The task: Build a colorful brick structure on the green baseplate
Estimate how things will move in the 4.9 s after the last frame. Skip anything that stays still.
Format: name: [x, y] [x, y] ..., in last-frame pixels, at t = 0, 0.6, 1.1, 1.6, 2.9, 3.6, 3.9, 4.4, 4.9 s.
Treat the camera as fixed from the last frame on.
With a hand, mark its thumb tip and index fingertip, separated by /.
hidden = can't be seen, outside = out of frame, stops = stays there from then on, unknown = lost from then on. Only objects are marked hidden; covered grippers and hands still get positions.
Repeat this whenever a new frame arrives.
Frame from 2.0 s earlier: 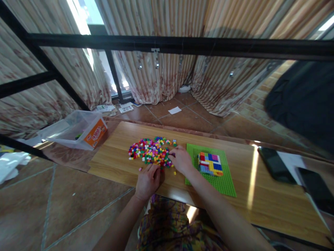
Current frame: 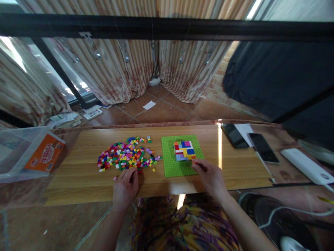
right hand: [193, 165]/[191, 162] [195, 159]/[192, 158] [191, 158]/[189, 158] [192, 160]/[188, 159] [194, 154]/[195, 149] [190, 153]/[190, 149] [198, 149]/[196, 147] [146, 154]/[142, 155] [141, 158]/[139, 159]

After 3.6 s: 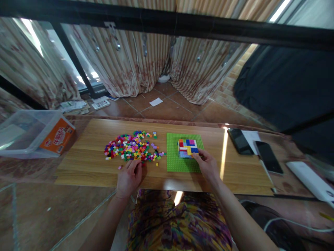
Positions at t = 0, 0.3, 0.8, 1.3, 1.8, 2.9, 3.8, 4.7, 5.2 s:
right hand: [194, 152]/[194, 148] [204, 148]/[201, 147] [151, 147]/[147, 148] [146, 151]/[144, 151] [146, 149]/[143, 149] [146, 140]/[144, 140] [143, 140]/[139, 140] [135, 141]/[131, 140] [136, 142]/[135, 141]

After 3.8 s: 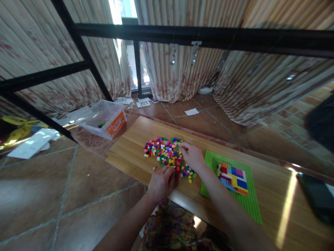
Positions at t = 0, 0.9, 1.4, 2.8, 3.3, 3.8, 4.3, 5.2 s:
magenta brick: hidden [171, 144] [175, 146] [216, 197] [180, 179] [184, 181] [215, 182] [229, 176]
small yellow brick: hidden hidden hidden [223, 205] [193, 177] [192, 181] hidden hidden
left hand: [173, 175]/[175, 176] [173, 175]/[175, 177] [173, 175]/[175, 175] [222, 201]/[218, 202] [186, 183]/[182, 177] [186, 184]/[184, 181] [214, 183]/[216, 182] [228, 177]/[230, 177]
right hand: [181, 149]/[176, 147] [173, 146]/[169, 145] [176, 148]/[174, 147] [223, 198]/[216, 199] [191, 176]/[188, 177] [199, 176]/[194, 174] [253, 209]/[245, 204] [261, 190]/[252, 186]

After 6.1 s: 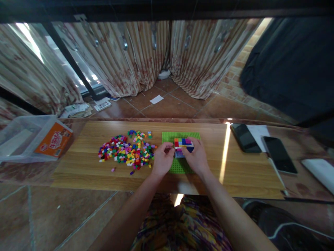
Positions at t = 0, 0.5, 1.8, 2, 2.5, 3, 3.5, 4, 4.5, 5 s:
small red brick: hidden hidden hidden hidden hidden hidden [135, 161] [133, 169] [158, 181] [187, 160]
small red brick: hidden hidden hidden hidden hidden hidden hidden [132, 170] [156, 180] [160, 177]
left hand: [174, 149]/[175, 146] [178, 148]/[176, 146] [135, 174]/[134, 164] [134, 177]/[133, 164] [136, 173]/[137, 164] [134, 173]/[135, 169] [133, 173]/[134, 165] [134, 172]/[136, 170] [160, 184]/[160, 183] [163, 177]/[162, 179]
right hand: [184, 147]/[187, 138] [182, 147]/[186, 139] [142, 163]/[139, 159] [138, 162]/[134, 159] [146, 157]/[142, 158] [143, 164]/[138, 162] [139, 161]/[137, 161] [136, 168]/[135, 172] [158, 182]/[157, 182] [189, 162]/[185, 160]

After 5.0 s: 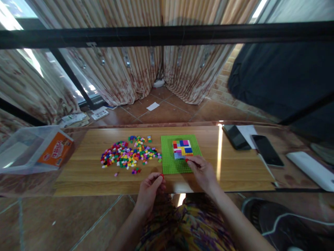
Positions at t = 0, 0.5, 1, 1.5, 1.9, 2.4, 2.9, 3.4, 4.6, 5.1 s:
small red brick: [186, 160] [179, 151] stops
small red brick: [162, 177] [161, 174] [161, 174] [162, 174] [170, 170] [179, 153] [178, 151] [179, 151] [179, 155] [179, 155]
left hand: [165, 176]/[164, 179] [164, 174]/[161, 176] [164, 175]/[162, 177] [164, 175]/[162, 178] [172, 170]/[173, 171] [178, 165]/[177, 159] [181, 167]/[178, 153] [181, 167]/[179, 153] [131, 179]/[129, 171] [135, 175]/[136, 171]
right hand: [188, 161]/[184, 160] [180, 152]/[178, 154] [181, 152]/[178, 153] [182, 158]/[178, 152] [181, 168]/[178, 163] [182, 156]/[179, 156] [181, 153]/[179, 153] [182, 149]/[187, 141] [191, 172]/[189, 168] [144, 175]/[140, 175]

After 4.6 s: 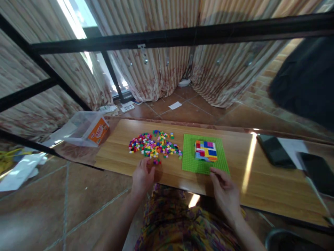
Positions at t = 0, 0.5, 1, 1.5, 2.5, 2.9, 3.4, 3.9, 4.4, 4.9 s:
small pink brick: hidden hidden hidden hidden hidden [146, 140] [157, 141] [172, 153] [208, 168] [198, 149]
left hand: [152, 167]/[151, 160] [155, 164]/[156, 161] [145, 159]/[143, 153] [149, 152]/[141, 144] [144, 152]/[143, 146] [145, 152]/[143, 146] [145, 152]/[144, 146] [145, 150]/[143, 146] stops
right hand: [212, 174]/[210, 170] [164, 166]/[161, 166] [169, 154]/[169, 147] [155, 152]/[157, 143] [152, 139]/[151, 140] [147, 140]/[148, 140] [157, 140]/[156, 138] [174, 153]/[172, 153] [207, 169]/[208, 168] [202, 152]/[197, 153]

